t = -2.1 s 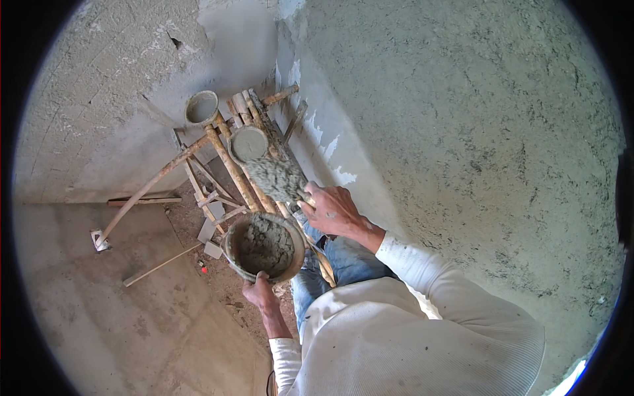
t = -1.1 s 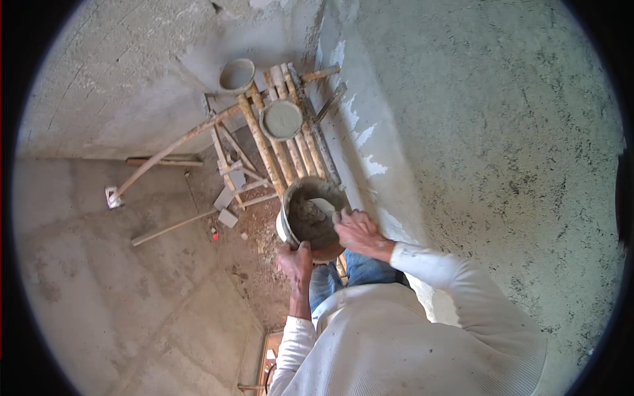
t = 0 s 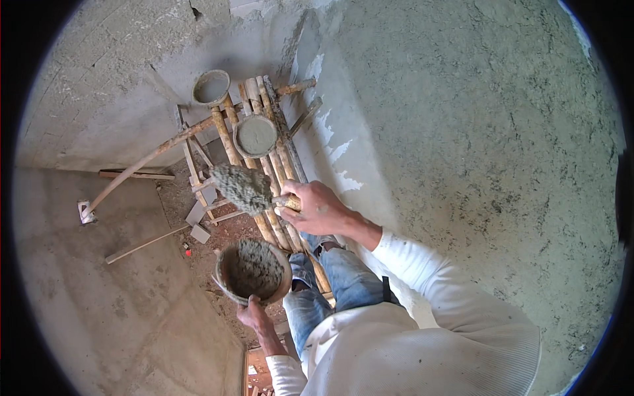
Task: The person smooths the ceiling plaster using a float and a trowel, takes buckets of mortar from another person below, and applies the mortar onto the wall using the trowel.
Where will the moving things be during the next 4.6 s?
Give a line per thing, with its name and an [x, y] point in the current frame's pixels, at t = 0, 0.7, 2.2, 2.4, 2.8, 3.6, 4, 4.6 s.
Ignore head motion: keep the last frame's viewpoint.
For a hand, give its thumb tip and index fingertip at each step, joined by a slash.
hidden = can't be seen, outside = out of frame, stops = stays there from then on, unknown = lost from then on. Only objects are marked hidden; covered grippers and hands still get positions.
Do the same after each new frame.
white mortar bucket with orange inside: [254, 271] [276, 249] [247, 269] [270, 256] [275, 239] [237, 281] [231, 301] [260, 224]
pointed trowel with wooden handle: [258, 195] [341, 203] [360, 209] [294, 234] [291, 246] [262, 170] [394, 30] [278, 204]
left hand: [255, 297]/[248, 290] [270, 277]/[265, 275] [245, 294]/[239, 291] [259, 281]/[254, 275] [271, 272]/[270, 268] [243, 307]/[233, 298] [239, 324]/[232, 321] [252, 259]/[247, 253]
right hand: [289, 205]/[292, 192] [366, 218]/[360, 202] [380, 224]/[377, 215] [306, 252]/[303, 240] [304, 259]/[309, 253] [288, 199]/[295, 181] [406, 37]/[406, 45] [296, 225]/[291, 214]

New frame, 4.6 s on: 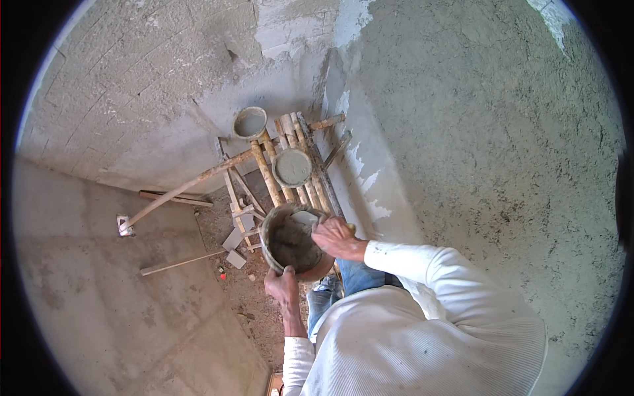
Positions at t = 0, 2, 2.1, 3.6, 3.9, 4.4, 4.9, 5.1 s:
white mortar bucket with orange inside: [296, 242] [277, 230] [277, 233] [267, 262] [269, 268] [286, 213] [297, 204] [291, 208]
pointed trowel with wooden handle: [312, 224] [281, 222] [283, 224] [272, 183] [313, 115] [327, 177] [309, 222] [313, 222]
left hand: [288, 271]/[284, 267] [274, 259]/[260, 252] [273, 257]/[253, 248] [269, 288]/[266, 285] [268, 287]/[263, 283] [277, 239]/[273, 235] [286, 234]/[275, 218] [282, 234]/[278, 224]
right hand: [327, 242]/[323, 233] [305, 226]/[299, 220] [304, 228]/[299, 221] [288, 203]/[292, 189] [328, 109]/[328, 117] [349, 178]/[345, 173] [322, 231]/[327, 227] [324, 232]/[329, 227]

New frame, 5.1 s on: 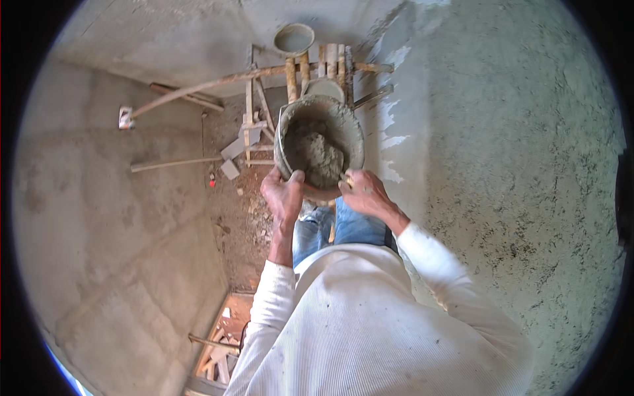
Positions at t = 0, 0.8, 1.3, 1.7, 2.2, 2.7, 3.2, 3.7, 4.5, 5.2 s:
white mortar bucket with orange inside: [319, 146] [273, 180] [265, 193] [287, 170] [282, 186] [272, 195] [289, 178] [311, 139] [277, 155] [255, 210]
pointed trowel with wooden handle: [334, 167] [369, 55] [477, 20] [422, 49] [465, 50] [357, 67] [419, 69] [322, 129] [295, 169] outside
left hand: [299, 171]/[297, 158] [265, 204]/[262, 198] [262, 214]/[256, 211] [279, 193]/[275, 190] [273, 207]/[270, 203] [266, 216]/[262, 213] [281, 201]/[279, 197] [294, 164]/[289, 156] [266, 187]/[266, 180] [253, 233]/[246, 226]
right hand: [342, 183]/[348, 179] [380, 69]/[386, 69] [474, 23]/[473, 27] [427, 52]/[427, 56] [466, 53]/[471, 54] [379, 73]/[376, 75] [420, 80]/[422, 78] [333, 149]/[337, 144] [312, 185]/[320, 172] [374, 9]/[384, 7]

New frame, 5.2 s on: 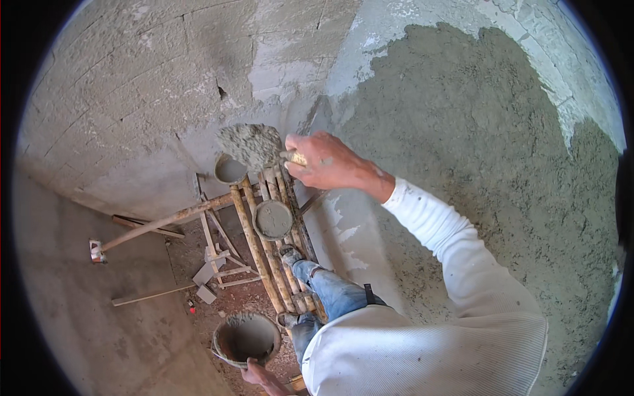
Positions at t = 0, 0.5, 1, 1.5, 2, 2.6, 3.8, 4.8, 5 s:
white mortar bucket with orange inside: [247, 340] [246, 323] [269, 232] [257, 269] [256, 284] [245, 320] [280, 258] [230, 330] [231, 319]
pointed trowel with wooden handle: [266, 151] [408, 33] [282, 224] [280, 276] [277, 294] [305, 74] [285, 278] [370, 22] [475, 40]
left hand: [252, 359]/[244, 354] [249, 340]/[243, 336] [259, 258]/[245, 249] [250, 294]/[239, 279] [254, 313]/[250, 305] [246, 339]/[238, 333] [263, 289]/[259, 275] [228, 342]/[226, 341] [228, 334]/[223, 327]
right hand: [289, 165]/[297, 155] [406, 46]/[406, 50] [299, 236]/[296, 230] [290, 276]/[293, 270] [292, 302]/[298, 296] [330, 74]/[328, 87] [300, 290]/[305, 284] [396, 28]/[389, 37] [468, 53]/[465, 59]

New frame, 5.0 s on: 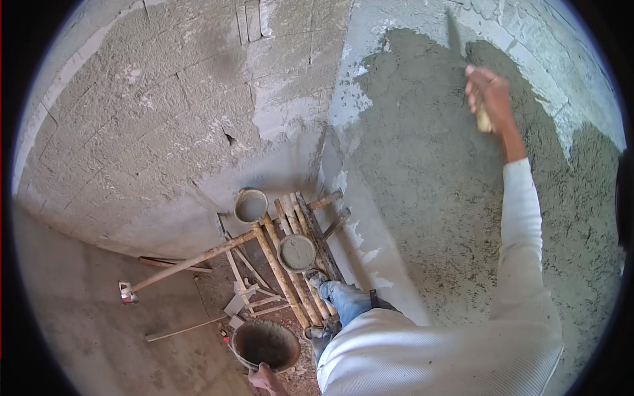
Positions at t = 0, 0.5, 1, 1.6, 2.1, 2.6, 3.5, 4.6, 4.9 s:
white mortar bucket with orange inside: [265, 346] [283, 289] [274, 319] [282, 304] [260, 321] [273, 299] [287, 318] [258, 338] [251, 337]
pointed trowel with wooden handle: [465, 61] [293, 285] [296, 319] [299, 302] [311, 106] [392, 218] [304, 319] [334, 120] [545, 75]
left hand: [263, 360]/[257, 354] [264, 306]/[251, 291] [257, 335]/[246, 315] [263, 325]/[259, 320] [246, 338]/[246, 339] [251, 310]/[251, 308] [266, 331]/[262, 333] [243, 353]/[243, 351] [234, 351]/[235, 349]
right hand: [460, 77]/[458, 84] [310, 298]/[308, 294] [306, 326]/[309, 318] [312, 312]/[317, 298] [349, 115]/[342, 121] [407, 242]/[403, 234] [308, 325]/[319, 323] [401, 141]/[373, 134] [539, 79]/[531, 85]

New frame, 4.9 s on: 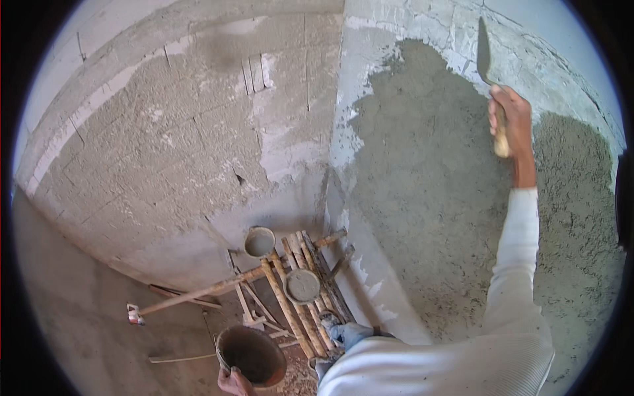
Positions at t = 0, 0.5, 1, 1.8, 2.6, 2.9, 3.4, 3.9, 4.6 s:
white mortar bucket with orange inside: [251, 356] [305, 302] [309, 306] [296, 315] [268, 338] [313, 311] [313, 300] [303, 320] [301, 316]
pointed trowel with wooden handle: [489, 81] [314, 293] [331, 297] [309, 319] [506, 214] [339, 310] [322, 301] [319, 317] [314, 321]
left hand: [234, 368]/[235, 366] [278, 313]/[279, 305] [288, 318]/[283, 311] [277, 332]/[273, 324] [252, 348]/[252, 345] [288, 319]/[287, 313] [290, 302]/[289, 286] [287, 331]/[274, 336] [280, 335]/[276, 328]
right hand: [483, 87]/[478, 96] [323, 315]/[321, 310] [333, 306]/[341, 300] [323, 325]/[334, 328] [509, 219]/[502, 222] [356, 322]/[353, 310] [336, 316]/[337, 312] [329, 321]/[339, 323] [326, 327]/[335, 337]

